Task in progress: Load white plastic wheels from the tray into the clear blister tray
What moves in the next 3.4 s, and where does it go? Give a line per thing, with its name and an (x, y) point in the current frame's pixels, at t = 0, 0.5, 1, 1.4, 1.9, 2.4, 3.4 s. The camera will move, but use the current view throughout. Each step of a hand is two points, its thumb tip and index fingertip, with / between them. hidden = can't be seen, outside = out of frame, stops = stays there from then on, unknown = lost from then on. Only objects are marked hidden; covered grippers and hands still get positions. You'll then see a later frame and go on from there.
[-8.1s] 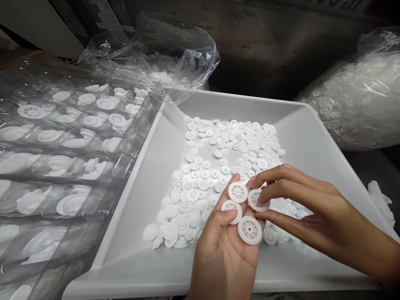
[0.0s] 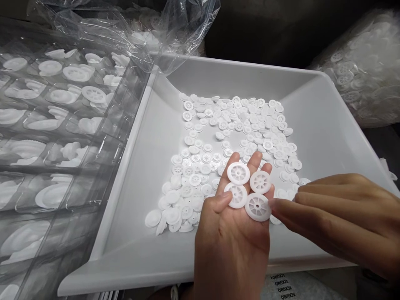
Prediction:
handful of white plastic wheels: (248, 189) (346, 197) (321, 204) (312, 207) (305, 215) (281, 214) (246, 214)
left hand: (232, 183)/(237, 158) (309, 215)/(303, 150) (304, 205)/(322, 145) (307, 211)/(325, 145) (277, 224)/(256, 167) unknown

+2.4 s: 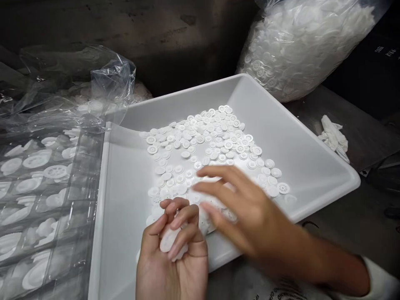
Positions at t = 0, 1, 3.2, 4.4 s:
handful of white plastic wheels: (207, 214) (194, 222) (206, 212) (221, 211)
right hand: (223, 197)/(211, 188) (198, 195)/(202, 187) (232, 172)/(188, 156) (258, 171)/(211, 151)

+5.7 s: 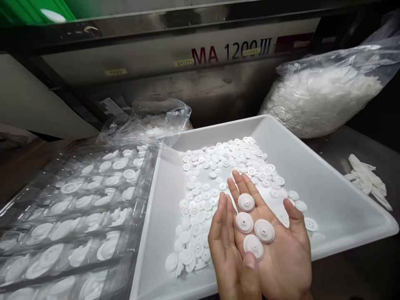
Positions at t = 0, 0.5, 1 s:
left hand: (244, 243)/(221, 211) (240, 225)/(229, 203) (233, 218)/(220, 202)
right hand: (286, 191)/(242, 174) (279, 192)/(242, 178) (278, 193)/(244, 179)

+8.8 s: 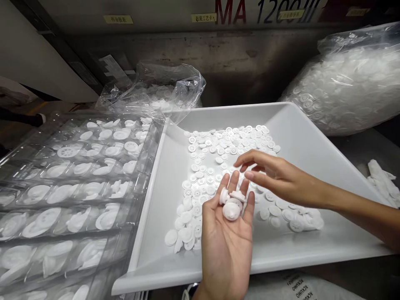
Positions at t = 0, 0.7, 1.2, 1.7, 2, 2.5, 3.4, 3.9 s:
handful of white plastic wheels: (232, 203) (247, 212) (237, 209) (238, 206) (237, 209) (240, 205) (246, 208) (241, 206)
white plastic spoked wheel: hidden (245, 189) (231, 188) (230, 186) (231, 186) (233, 188) (238, 187) (258, 159)
left hand: (217, 189)/(220, 178) (244, 195)/(249, 176) (227, 189)/(229, 175) (230, 193)/(230, 177) (230, 193)/(234, 176) (227, 200)/(230, 180) (223, 190)/(238, 173) (216, 192)/(231, 177)
right hand: (243, 177)/(233, 171) (240, 188)/(237, 195) (243, 215)/(248, 211) (247, 193)/(247, 186) (246, 229)/(241, 218) (261, 242)/(245, 247) (238, 181)/(230, 183) (257, 156)/(255, 155)

